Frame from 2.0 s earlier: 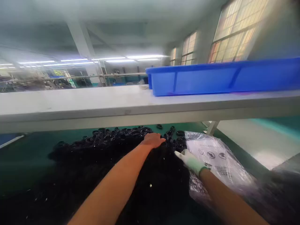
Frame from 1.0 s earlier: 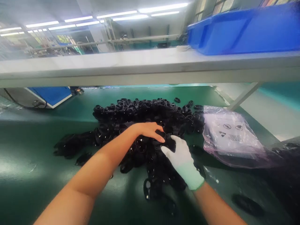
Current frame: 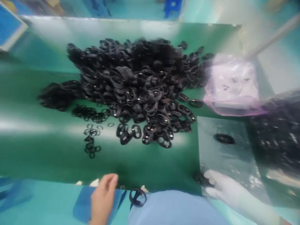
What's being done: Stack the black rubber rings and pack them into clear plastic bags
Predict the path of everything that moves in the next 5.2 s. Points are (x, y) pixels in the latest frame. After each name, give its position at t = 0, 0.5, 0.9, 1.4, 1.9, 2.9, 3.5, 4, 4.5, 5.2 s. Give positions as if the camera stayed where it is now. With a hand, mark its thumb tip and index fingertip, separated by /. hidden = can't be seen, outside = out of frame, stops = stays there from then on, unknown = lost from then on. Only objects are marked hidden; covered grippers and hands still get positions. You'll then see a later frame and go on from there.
stack of black rubber rings: (203, 181) (201, 180) (184, 164) (179, 163) (175, 161) (166, 160) (165, 158) (165, 160) (165, 161) (163, 162)
small bunch of black rubber rings: (137, 197) (132, 196) (140, 153) (153, 149) (148, 157) (162, 160) (161, 158) hidden hidden hidden
small bunch of black rubber rings: hidden hidden hidden (162, 137) (162, 137) (162, 137) (162, 137) (147, 148) (143, 148) (157, 157)
left hand: (117, 177)/(117, 177) (125, 198)/(126, 195) (141, 154)/(142, 151) (153, 151)/(156, 148) (146, 164)/(141, 154) (164, 174)/(164, 151) (163, 173)/(162, 150) (138, 158)/(144, 156) (148, 166)/(143, 152) (158, 173)/(157, 152)
right hand: (210, 187)/(205, 179) (202, 179)/(201, 179) (188, 164)/(187, 163) (193, 159)/(189, 153) (179, 169)/(176, 156) (168, 162)/(165, 152) (165, 162)/(163, 152) (165, 164)/(165, 153) stops

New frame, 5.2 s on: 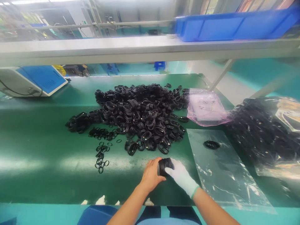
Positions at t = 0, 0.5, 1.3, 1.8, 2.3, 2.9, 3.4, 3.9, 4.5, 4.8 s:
stack of black rubber rings: (166, 167) (165, 167) (166, 168) (164, 168) (163, 166) (163, 168) (163, 168) (160, 168) stops
small bunch of black rubber rings: (150, 145) (150, 146) (154, 162) (158, 169) hidden hidden hidden hidden hidden hidden
small bunch of black rubber rings: (131, 148) (131, 148) (131, 148) (131, 148) (129, 147) (143, 174) (151, 171) (153, 169) hidden hidden
left hand: (163, 180)/(161, 159) (156, 157)/(158, 152) (148, 177)/(157, 161) (160, 182)/(158, 159) (134, 155)/(131, 144) (139, 182)/(144, 173) (153, 184)/(152, 162) (155, 184)/(153, 161) (156, 183)/(155, 160) (154, 180)/(154, 160)
right hand: (169, 169)/(167, 162) (165, 170)/(167, 161) (166, 170)/(167, 162) (164, 170)/(170, 159) (161, 171)/(171, 160) (161, 171)/(169, 162) (161, 170)/(168, 162) (158, 171)/(173, 159) (155, 169)/(173, 158) (154, 171)/(173, 159)

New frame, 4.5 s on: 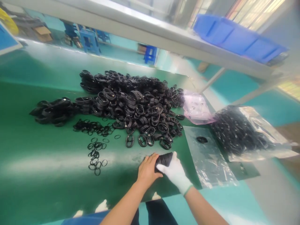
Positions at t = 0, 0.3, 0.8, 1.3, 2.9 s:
stack of black rubber rings: (164, 161) (164, 161) (160, 157) (224, 194) (251, 179)
clear plastic bag: (207, 156) (207, 156) (207, 156) (201, 150) (191, 144)
left hand: (161, 177)/(159, 155) (158, 174)/(158, 155) (153, 166)/(155, 153) (203, 153)/(203, 150) (218, 167)/(217, 168)
right hand: (161, 163)/(175, 152) (159, 166)/(175, 153) (159, 162)/(171, 149) (229, 203)/(233, 187) (263, 180)/(243, 170)

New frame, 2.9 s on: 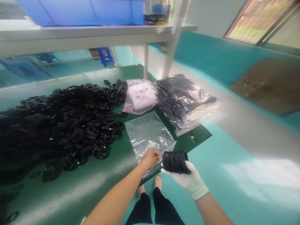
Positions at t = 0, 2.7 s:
stack of black rubber rings: (176, 162) (146, 134)
clear plastic bag: (149, 139) (170, 146)
left hand: (159, 158)/(160, 159) (142, 151)/(139, 139)
right hand: (184, 159)/(171, 155) (148, 145)/(151, 131)

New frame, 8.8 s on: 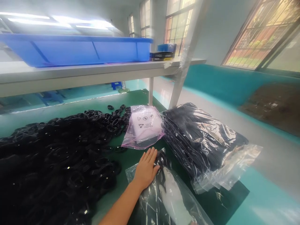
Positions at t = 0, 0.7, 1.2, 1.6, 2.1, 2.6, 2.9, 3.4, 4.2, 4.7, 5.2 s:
stack of black rubber rings: (161, 159) (158, 160) (164, 174) stops
clear plastic bag: (164, 193) (166, 192) (169, 197) (174, 211) (177, 223) (173, 222) stops
left hand: (156, 165)/(156, 152) (128, 186)/(134, 173) (129, 187)/(135, 174) (127, 195)/(130, 180) (117, 215)/(122, 196) outside outside outside outside outside outside
right hand: (166, 185)/(165, 169) (142, 179)/(146, 168) (147, 190)/(144, 177) (154, 216)/(152, 196) outside outside outside outside outside outside outside

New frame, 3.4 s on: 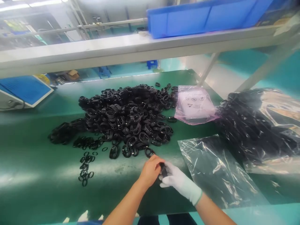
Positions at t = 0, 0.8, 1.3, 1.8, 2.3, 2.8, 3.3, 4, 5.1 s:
short stack of black rubber rings: (163, 169) (153, 171) (163, 166) (160, 167) (159, 170) (159, 168) (159, 168) (155, 169) (155, 169)
small bunch of black rubber rings: (150, 153) (150, 153) (150, 153) (147, 163) (155, 170) (156, 168) hidden hidden hidden
small bunch of black rubber rings: hidden hidden hidden hidden hidden hidden (141, 147) (137, 145) (140, 172)
left hand: (158, 167)/(166, 163) (149, 165)/(156, 162) (145, 160)/(149, 150) (146, 172)/(148, 156) (157, 184)/(156, 161) (160, 182)/(158, 160) (149, 174)/(147, 153) (140, 148)/(140, 143) (137, 168)/(146, 165)
right hand: (164, 181)/(160, 164) (153, 177)/(154, 170) (161, 172)/(163, 161) (160, 171)/(163, 163) (162, 171)/(164, 160) (162, 170)/(164, 160) (160, 169)/(165, 160) (167, 160)/(171, 154) (138, 183)/(137, 168)

